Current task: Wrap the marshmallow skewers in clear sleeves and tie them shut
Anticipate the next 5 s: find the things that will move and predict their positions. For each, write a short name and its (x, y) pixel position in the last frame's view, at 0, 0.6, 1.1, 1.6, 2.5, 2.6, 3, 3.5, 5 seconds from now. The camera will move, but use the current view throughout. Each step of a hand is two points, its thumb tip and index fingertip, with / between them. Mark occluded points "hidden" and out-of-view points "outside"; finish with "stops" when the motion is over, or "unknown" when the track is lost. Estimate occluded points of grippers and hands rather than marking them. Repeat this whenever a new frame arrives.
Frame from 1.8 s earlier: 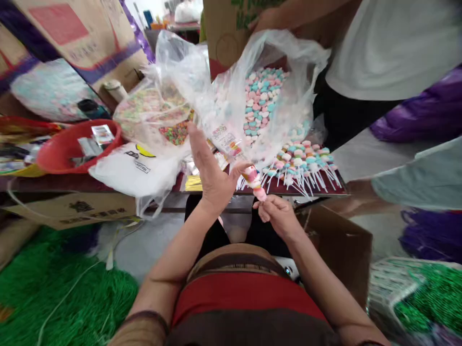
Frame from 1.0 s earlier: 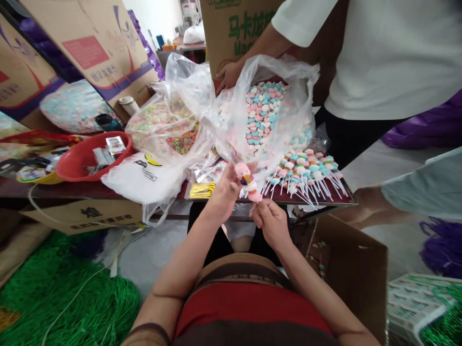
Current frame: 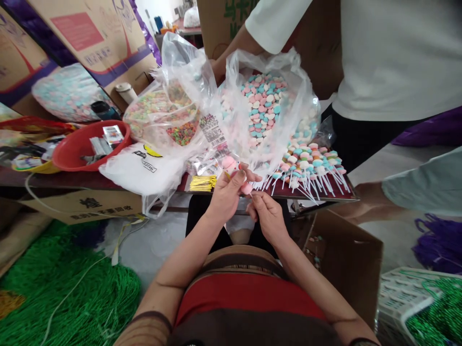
pink marshmallow skewer: (238, 178) (229, 179) (230, 181) (228, 175) (229, 179) (226, 169) (230, 162) (226, 162) (239, 168)
clear printed sleeve: (219, 144) (202, 148) (202, 162) (210, 159) (217, 165) (219, 160) (226, 157) (223, 157) (235, 159)
left hand: (246, 168)/(247, 167) (205, 143)/(221, 138) (220, 156)/(227, 167) (235, 166)/(235, 171) (236, 165)/(239, 172) (242, 170)/(243, 182) (248, 179)/(255, 179) (237, 167)/(242, 162) (230, 172)/(237, 178)
right hand: (256, 193)/(247, 201) (252, 201)/(246, 201) (252, 201)/(246, 207) (252, 197)/(246, 197) (246, 199)/(240, 205) (246, 195)/(240, 204) (246, 192)/(240, 194) (244, 194)/(241, 201) (243, 193)/(238, 182)

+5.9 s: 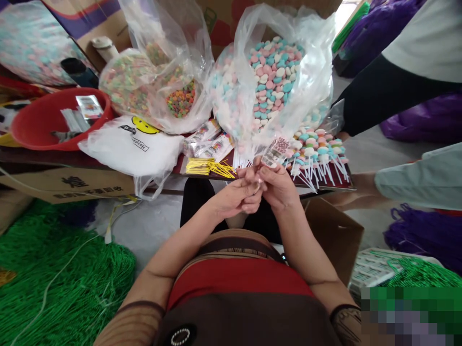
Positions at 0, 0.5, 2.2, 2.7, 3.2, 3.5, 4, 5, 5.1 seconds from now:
pink marshmallow skewer: (267, 165) (270, 163) (210, 146) (224, 153) (226, 152) (228, 153) (258, 167) (238, 150) (240, 149)
clear printed sleeve: (272, 158) (271, 161) (209, 141) (225, 149) (226, 148) (229, 149) (261, 165) (240, 148) (242, 145)
gold twist tie: hidden hidden (235, 158) (223, 167) (227, 175) (228, 174) (233, 178) (230, 170) (232, 170)
left hand: (266, 183)/(258, 193) (263, 181)/(258, 191) (215, 158)/(216, 165) (220, 160)/(220, 175) (225, 160)/(224, 175) (222, 157)/(224, 174) (240, 177)/(233, 194) (231, 162)/(228, 174) (231, 164)/(234, 167)
right hand: (259, 167)/(250, 166) (257, 172)/(256, 167) (232, 154)/(233, 153) (224, 165)/(218, 167) (229, 166)/(227, 170) (228, 168)/(230, 172) (236, 182)/(232, 176) (232, 164)/(237, 172) (231, 163)/(235, 170)

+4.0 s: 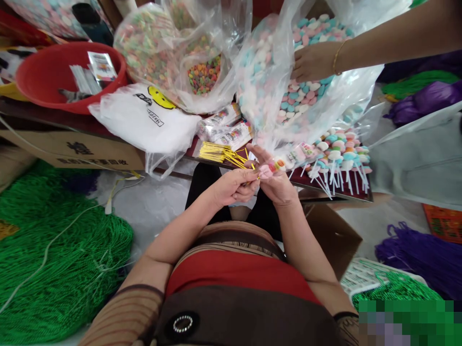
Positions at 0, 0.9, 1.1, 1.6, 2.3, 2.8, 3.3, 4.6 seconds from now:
pink marshmallow skewer: (285, 161) (262, 140) (264, 138) (272, 143) (260, 172) (275, 200) (342, 239) hidden
clear printed sleeve: (290, 160) (265, 137) (267, 135) (277, 139) (260, 175) (276, 204) (342, 243) hidden
gold twist tie: (254, 169) (248, 160) (250, 161) (251, 160) hidden hidden (344, 229) hidden
left hand: (262, 168)/(251, 186) (251, 152)/(245, 164) (250, 153)/(252, 157) (255, 157)/(264, 147) (243, 132)/(260, 163) (276, 187)/(277, 189) (258, 172)/(264, 174) (223, 141)/(222, 140)
right hand: (258, 174)/(252, 167) (253, 154)/(255, 163) (252, 153)/(254, 161) (254, 153)/(258, 162) (254, 153)/(256, 159) (268, 175)/(269, 179) (341, 228)/(344, 234) (270, 164)/(263, 161)

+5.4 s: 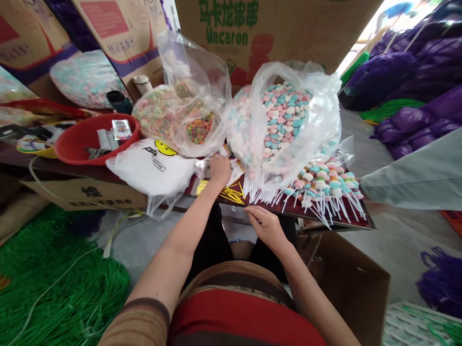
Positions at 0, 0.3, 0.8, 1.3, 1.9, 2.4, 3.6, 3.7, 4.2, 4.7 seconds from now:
clear printed sleeve: (232, 171) (240, 183) (265, 199) (268, 207) (261, 196) (256, 193) (255, 202) (252, 202) (251, 198) (241, 202)
pink, green and white marshmallow skewer: hidden hidden hidden hidden (322, 189) (309, 194) (280, 207) (274, 210) (273, 207) (293, 212)
left hand: (227, 163)/(227, 164) (245, 174)/(243, 175) (263, 196)/(255, 201) (268, 205)/(260, 209) (259, 194)/(255, 195) (252, 191)/(249, 191) (267, 195)/(267, 199) (264, 194)/(265, 200) (241, 182)/(253, 188) (220, 181)/(238, 194)
right hand: (248, 213)/(241, 211) (273, 182)/(259, 188) (276, 193)/(276, 201) (278, 200)/(275, 221) (319, 192)/(323, 191) (331, 214)/(326, 206) (305, 225)/(297, 221) (299, 228)/(291, 224) (293, 225)/(286, 229) (312, 229)/(306, 224)

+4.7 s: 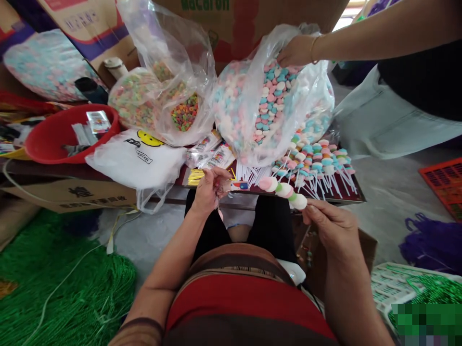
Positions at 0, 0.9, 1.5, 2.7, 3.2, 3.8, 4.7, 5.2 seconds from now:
clear printed sleeve: (230, 186) (241, 191) (245, 196) (251, 123) (217, 126) (246, 120) (229, 158) (231, 147)
pink, green and white marshmallow skewer: (284, 191) (276, 196) (274, 197) (264, 157) (242, 168) (254, 165) (240, 175) (237, 159)
left hand: (205, 166)/(227, 179) (237, 194)/(244, 184) (253, 206)/(252, 193) (280, 213)/(278, 212) (245, 146)/(247, 145) (257, 179)/(256, 151) (247, 165)/(250, 164) (253, 179)/(248, 189)
right hand: (303, 206)/(297, 202) (299, 210)/(293, 210) (300, 205)/(295, 203) (267, 185)/(264, 196) (253, 187)/(248, 185) (254, 193)/(246, 195) (249, 194)/(242, 201) (251, 192)/(247, 197)

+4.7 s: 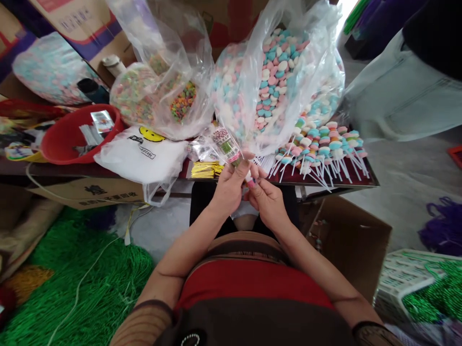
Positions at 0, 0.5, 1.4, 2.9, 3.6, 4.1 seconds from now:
clear printed sleeve: (227, 147) (230, 136) (236, 150) (267, 167) (208, 149) (206, 149)
pink, green and white marshmallow skewer: (240, 164) (237, 148) (240, 159) (265, 169) (209, 153) (208, 153)
left hand: (246, 153)/(250, 152) (253, 166)/(250, 178) (231, 155)/(245, 159) (257, 186)/(254, 195) (215, 162)/(218, 171) (215, 162)/(218, 171)
right hand: (250, 183)/(244, 190) (253, 180)/(249, 186) (248, 190)/(241, 177) (256, 171)/(258, 168) (243, 164)/(242, 164) (242, 172)/(239, 170)

